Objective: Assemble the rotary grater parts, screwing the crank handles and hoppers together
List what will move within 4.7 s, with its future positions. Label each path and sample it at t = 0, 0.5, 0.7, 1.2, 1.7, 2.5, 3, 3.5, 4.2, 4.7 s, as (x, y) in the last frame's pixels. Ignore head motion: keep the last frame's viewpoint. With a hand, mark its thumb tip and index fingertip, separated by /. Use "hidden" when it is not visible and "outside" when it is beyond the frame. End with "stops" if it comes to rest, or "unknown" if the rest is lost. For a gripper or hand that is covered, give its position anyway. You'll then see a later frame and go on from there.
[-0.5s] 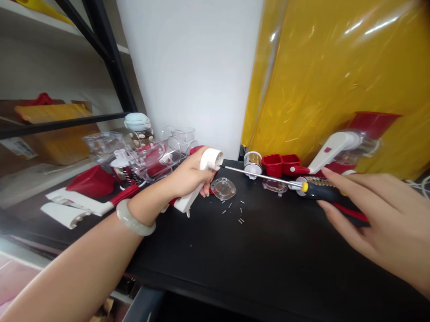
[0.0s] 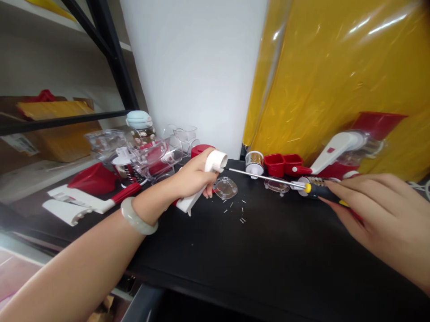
black and yellow screwdriver: hidden (306, 192) (300, 192) (308, 192) (305, 191) (317, 192) (317, 192) (313, 193) (314, 191) (315, 190)
left hand: (215, 181)/(222, 162) (214, 181)/(223, 160) (213, 179)/(221, 156) (214, 181)/(223, 160) (217, 184)/(223, 168) (218, 186)/(226, 167) (218, 186)/(226, 167) (217, 185)/(225, 169) (218, 188)/(226, 171) (218, 190)/(228, 172)

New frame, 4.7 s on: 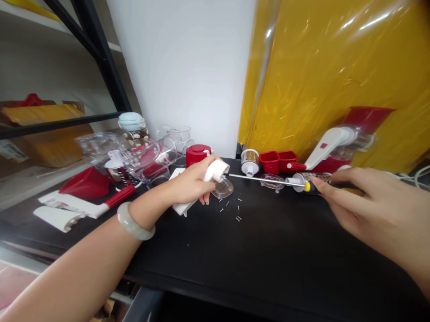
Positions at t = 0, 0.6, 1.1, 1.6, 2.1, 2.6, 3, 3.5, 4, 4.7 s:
white crank handle with red grip: (200, 186) (211, 173) (207, 176) (203, 178) (202, 178) (203, 179) (197, 192) (202, 187) (204, 186) (216, 180)
black and yellow screwdriver: (306, 186) (289, 210) (266, 221) (260, 216) stops
left hand: (212, 190)/(222, 171) (211, 183)/(233, 160) (215, 184)/(227, 161) (213, 184)/(224, 170) (213, 180)/(222, 164) (215, 182)/(224, 168) (215, 188)/(221, 181) (214, 200)/(214, 178) (206, 203)/(219, 183) (219, 188)/(217, 176)
right hand: (329, 193)/(315, 186) (300, 215)/(291, 209) (278, 228)/(269, 221) (250, 189)/(245, 187) (224, 174)/(223, 175) (227, 175)/(225, 178) (227, 182)/(225, 182) (232, 185)/(228, 185) (229, 198)/(228, 200) (246, 176)/(243, 178)

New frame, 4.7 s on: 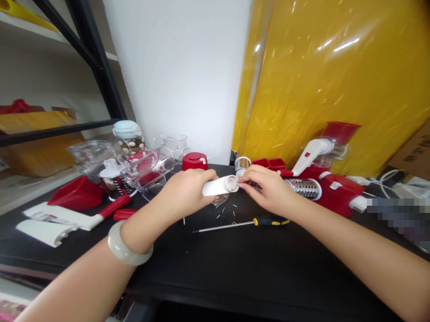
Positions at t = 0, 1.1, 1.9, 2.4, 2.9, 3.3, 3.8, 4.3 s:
white crank handle with red grip: (214, 188) (223, 176) (228, 180) (229, 181) (225, 185) (224, 184) (225, 186) (214, 180)
left hand: (217, 196)/(215, 185) (220, 186)/(220, 159) (226, 191)/(225, 184) (227, 193)/(228, 184) (230, 196)/(227, 182) (228, 195)/(225, 180) (230, 197)/(227, 182) (218, 190)/(219, 173)

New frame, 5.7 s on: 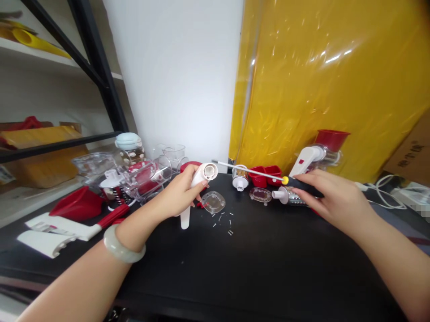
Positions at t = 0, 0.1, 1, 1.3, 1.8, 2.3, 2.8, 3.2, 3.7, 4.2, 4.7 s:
white crank handle with red grip: (197, 182) (197, 183) (203, 189) (203, 189) (204, 188) (204, 190) (206, 192) (204, 190) (207, 190) (206, 201) (204, 198)
black and yellow screwdriver: (284, 180) (281, 186) (279, 190) (278, 191) (278, 192) (278, 192) (277, 199) (274, 198) (283, 198) (291, 203) (286, 206)
left hand: (210, 181)/(205, 176) (210, 182)/(205, 177) (215, 189)/(209, 183) (216, 190)/(209, 185) (216, 190)/(208, 186) (214, 192)/(207, 188) (215, 194)/(207, 191) (212, 192)/(204, 189) (216, 193)/(208, 190) (221, 204)/(214, 201) (217, 201)/(210, 200)
right hand: (297, 190)/(295, 178) (293, 194)/(291, 183) (292, 199)/(290, 188) (291, 199)/(289, 189) (291, 200)/(289, 189) (295, 200)/(288, 192) (291, 211)/(287, 191) (287, 211)/(289, 201) (308, 200)/(302, 199) (321, 206)/(310, 209) (316, 217)/(303, 214)

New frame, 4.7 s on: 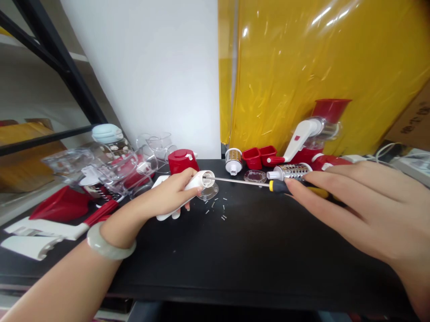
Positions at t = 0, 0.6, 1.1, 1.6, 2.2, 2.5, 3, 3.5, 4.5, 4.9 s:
white crank handle with red grip: (191, 187) (191, 183) (189, 181) (192, 182) (189, 184) (189, 185) (184, 184) stops
black and yellow screwdriver: (271, 186) (274, 188) (276, 179) (268, 180) (268, 176) (280, 168) hidden (265, 139) (257, 132) (249, 135)
right hand: (308, 195)/(294, 194) (291, 197)/(292, 190) (298, 187)/(292, 166) (289, 188)/(290, 178) (302, 186)/(291, 175) (327, 158)/(319, 147) unknown

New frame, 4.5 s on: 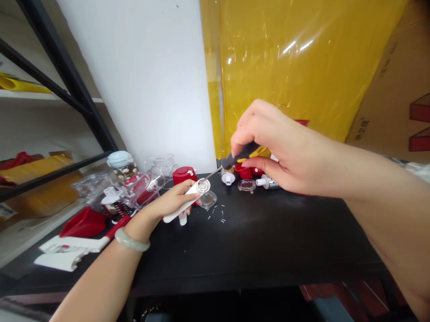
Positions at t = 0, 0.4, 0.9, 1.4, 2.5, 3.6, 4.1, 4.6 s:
white crank handle with red grip: (189, 197) (189, 197) (190, 197) (190, 197) (190, 199) (191, 200) (202, 198) (204, 195)
black and yellow screwdriver: (226, 164) (225, 163) (227, 163) (229, 166) (227, 168) (236, 169) (256, 178) (263, 183)
left hand: (202, 194)/(198, 194) (202, 195)/(198, 194) (203, 196)/(199, 194) (203, 196)/(200, 195) (204, 197)/(199, 197) (205, 199)/(200, 200) (207, 203)/(205, 200) (207, 197)/(209, 189)
right hand: (249, 162)/(235, 158) (236, 146)/(243, 144) (234, 145)/(245, 143) (231, 152)/(248, 148) (230, 161)/(239, 145) (244, 164)/(249, 158) (265, 170)/(268, 166) (278, 177)/(280, 173)

